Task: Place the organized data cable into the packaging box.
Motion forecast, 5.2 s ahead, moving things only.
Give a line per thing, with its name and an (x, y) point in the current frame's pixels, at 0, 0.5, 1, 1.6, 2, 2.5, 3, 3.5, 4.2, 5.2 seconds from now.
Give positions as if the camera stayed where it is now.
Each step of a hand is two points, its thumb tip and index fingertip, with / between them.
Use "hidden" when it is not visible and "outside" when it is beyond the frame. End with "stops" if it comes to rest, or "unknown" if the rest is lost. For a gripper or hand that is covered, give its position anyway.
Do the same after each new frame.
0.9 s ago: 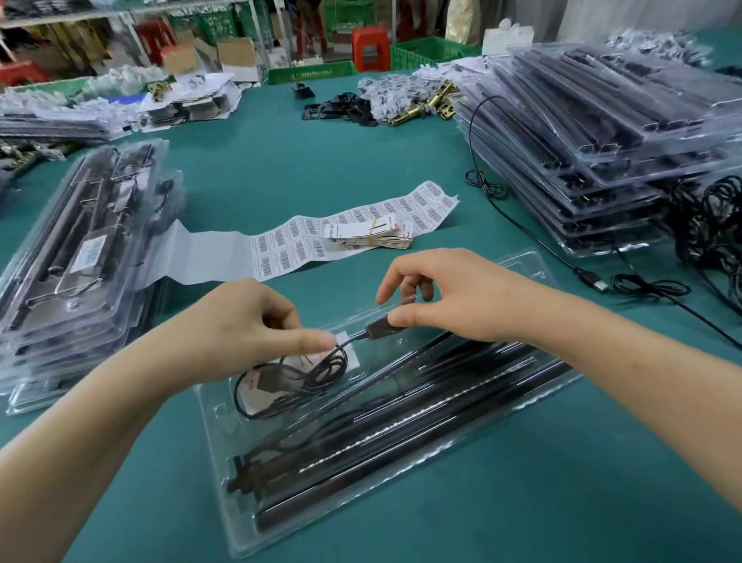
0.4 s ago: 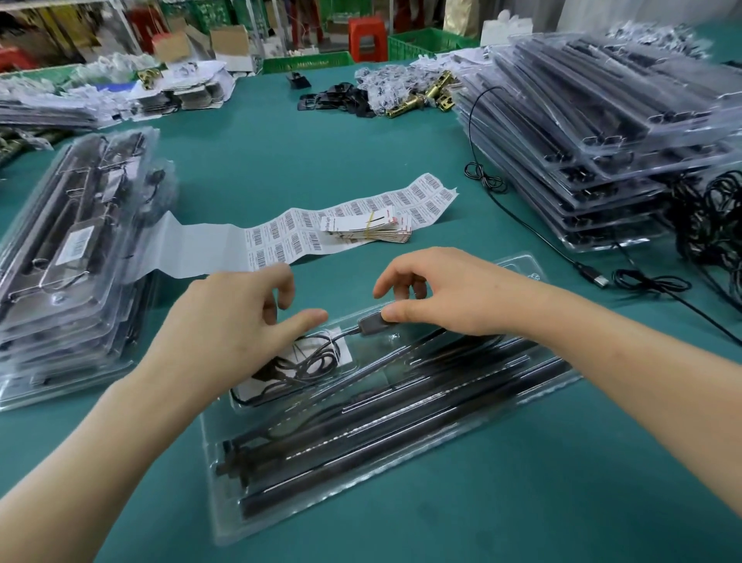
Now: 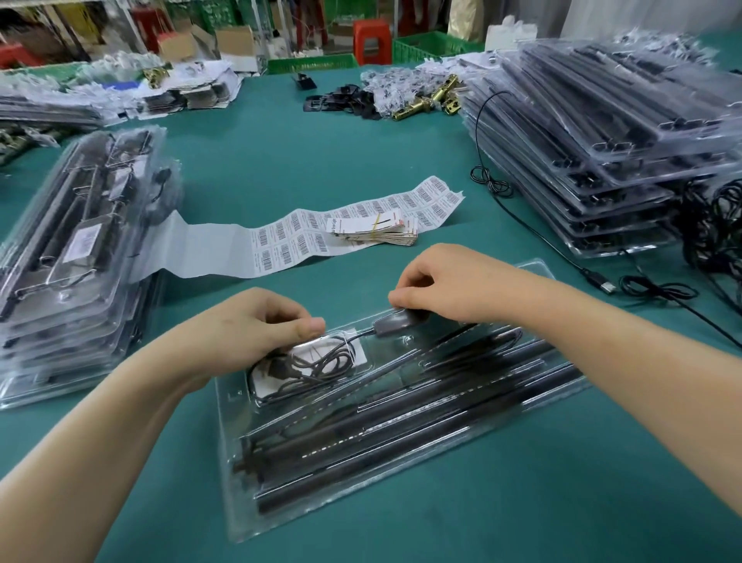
clear blister package with black lamp parts: (394, 397) (368, 380) (375, 378) stops
coiled black USB cable with inline switch: (311, 363) (282, 351) stops
long white strip of barcode labels: (296, 237) (296, 237) (302, 231) (288, 232) (296, 235) (292, 228) (290, 230) (296, 226) (311, 233) (311, 233)
small white barcode sticker: hidden hidden hidden hidden hidden hidden hidden (275, 231) (341, 223) (441, 339)
left hand: (329, 322)/(289, 351) (297, 261)/(299, 259) (278, 267)/(248, 245) (273, 261)/(258, 243) (245, 235)/(249, 220) (242, 225)/(251, 200) (262, 229)/(268, 205) (264, 230)/(269, 205) (277, 183)/(283, 201) (434, 317)/(420, 331)
right hand: (389, 293)/(403, 311) (410, 316)/(407, 302) (351, 282)/(345, 249) (285, 264)/(289, 255) (284, 262)/(281, 247) (278, 256)/(288, 256) (262, 212)/(279, 243) (277, 225)/(280, 248) (353, 222)/(353, 225) (491, 319)/(478, 326)

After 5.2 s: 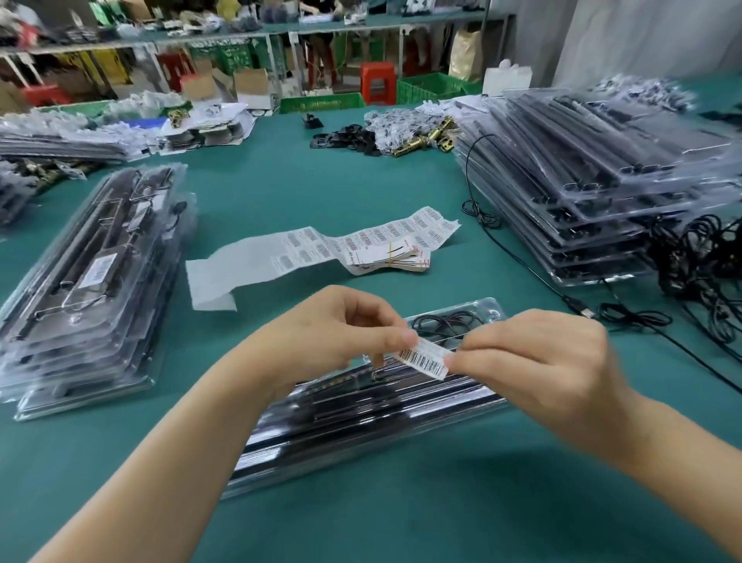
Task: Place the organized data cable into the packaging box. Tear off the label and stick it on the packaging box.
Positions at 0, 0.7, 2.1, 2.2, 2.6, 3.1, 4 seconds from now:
clear blister package with black lamp parts: (365, 397) (365, 397) (365, 397) (365, 397) (365, 397) (391, 399) (163, 184)
coiled black USB cable with inline switch: (279, 369) (279, 369) (279, 369) (279, 369) (279, 369) (279, 369) (154, 93)
small white barcode sticker: (423, 359) (447, 314) (451, 317) (450, 318) (457, 312) (469, 342) (234, 198)
left hand: (416, 338)/(405, 351) (432, 295)/(429, 313) (407, 346)/(457, 313) (405, 345)/(456, 313) (456, 363)/(452, 310) (389, 471)/(403, 329) (257, 323)/(250, 321)
right hand: (467, 341)/(457, 348) (462, 299)/(466, 314) (449, 312)/(472, 315) (444, 314)/(475, 309) (448, 312)/(462, 302) (461, 333)/(486, 323) (241, 207)/(237, 231)

